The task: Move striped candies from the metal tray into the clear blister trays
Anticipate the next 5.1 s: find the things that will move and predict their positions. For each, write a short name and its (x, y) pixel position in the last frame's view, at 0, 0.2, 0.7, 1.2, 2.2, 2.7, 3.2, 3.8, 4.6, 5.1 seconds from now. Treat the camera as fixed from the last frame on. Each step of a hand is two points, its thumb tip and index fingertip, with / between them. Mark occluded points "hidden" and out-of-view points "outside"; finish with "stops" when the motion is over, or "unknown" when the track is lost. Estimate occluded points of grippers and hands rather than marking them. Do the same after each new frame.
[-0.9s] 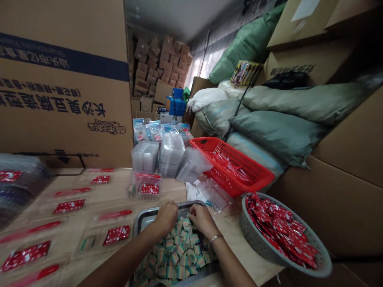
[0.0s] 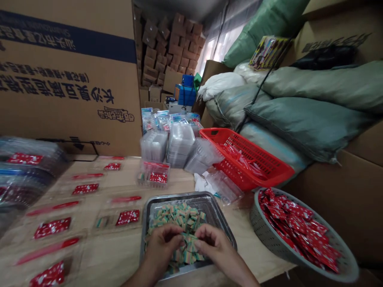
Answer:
green and tan striped candy stack: (184, 236) (182, 236) (173, 236) (149, 239) (87, 224) (98, 172) (94, 171) stops
green and tan striped candy stack: hidden hidden hidden hidden hidden hidden hidden hidden (174, 240) (163, 238)
left hand: (184, 239)/(183, 233) (183, 239)/(181, 234) (173, 239)/(172, 236) (148, 242)/(148, 238) (62, 229)/(69, 219) unknown
right hand: (195, 240)/(197, 242) (181, 238)/(183, 241) (172, 237)/(173, 241) (202, 215)/(202, 218) (85, 218)/(77, 216) (95, 169)/(90, 172) (95, 169)/(90, 171) (229, 235)/(225, 236) (186, 240)/(185, 244) (169, 239)/(165, 245)

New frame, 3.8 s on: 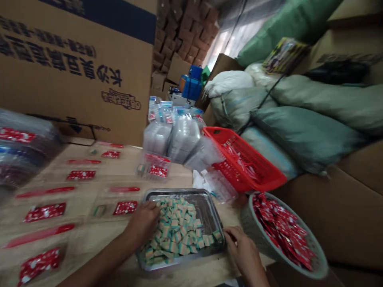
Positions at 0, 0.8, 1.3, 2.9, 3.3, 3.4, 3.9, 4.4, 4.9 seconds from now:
green and tan striped candy stack: hidden (176, 234) (166, 231) (122, 254) (57, 282) (40, 248) outside outside (3, 224)
left hand: (156, 218)/(159, 221) (179, 237)/(172, 235) (169, 232)/(165, 230) (127, 260)/(124, 252) (49, 279)/(58, 259) (1, 267)/(6, 252) outside (20, 236)/(18, 221) (147, 230)/(151, 233)
right hand: (224, 231)/(219, 231) (186, 234)/(184, 237) (169, 232)/(165, 237) (134, 249)/(129, 254) unknown

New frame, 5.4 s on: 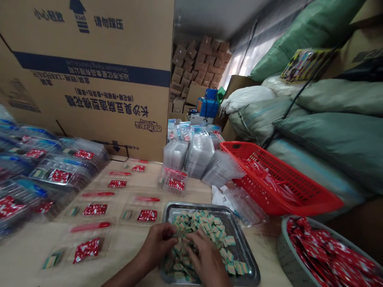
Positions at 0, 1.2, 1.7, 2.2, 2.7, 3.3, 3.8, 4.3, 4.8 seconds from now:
green and tan striped candy stack: hidden (176, 233) (176, 240) (169, 237) (169, 227) (169, 228) (168, 229) (156, 227) (147, 223)
left hand: (178, 243)/(176, 241) (175, 234)/(178, 235) (177, 238)/(178, 238) (172, 239)/(171, 241) (172, 229)/(170, 229) (170, 226)/(170, 232) (167, 229)/(165, 228) (158, 228)/(158, 228) (146, 225)/(147, 225)
right hand: (192, 248)/(184, 246) (185, 246)/(184, 249) (178, 242)/(174, 240) (190, 215)/(187, 218) (181, 219)/(177, 219) (175, 230)/(169, 235) (176, 235)/(171, 234) (179, 213)/(174, 218) (151, 223)/(149, 227)

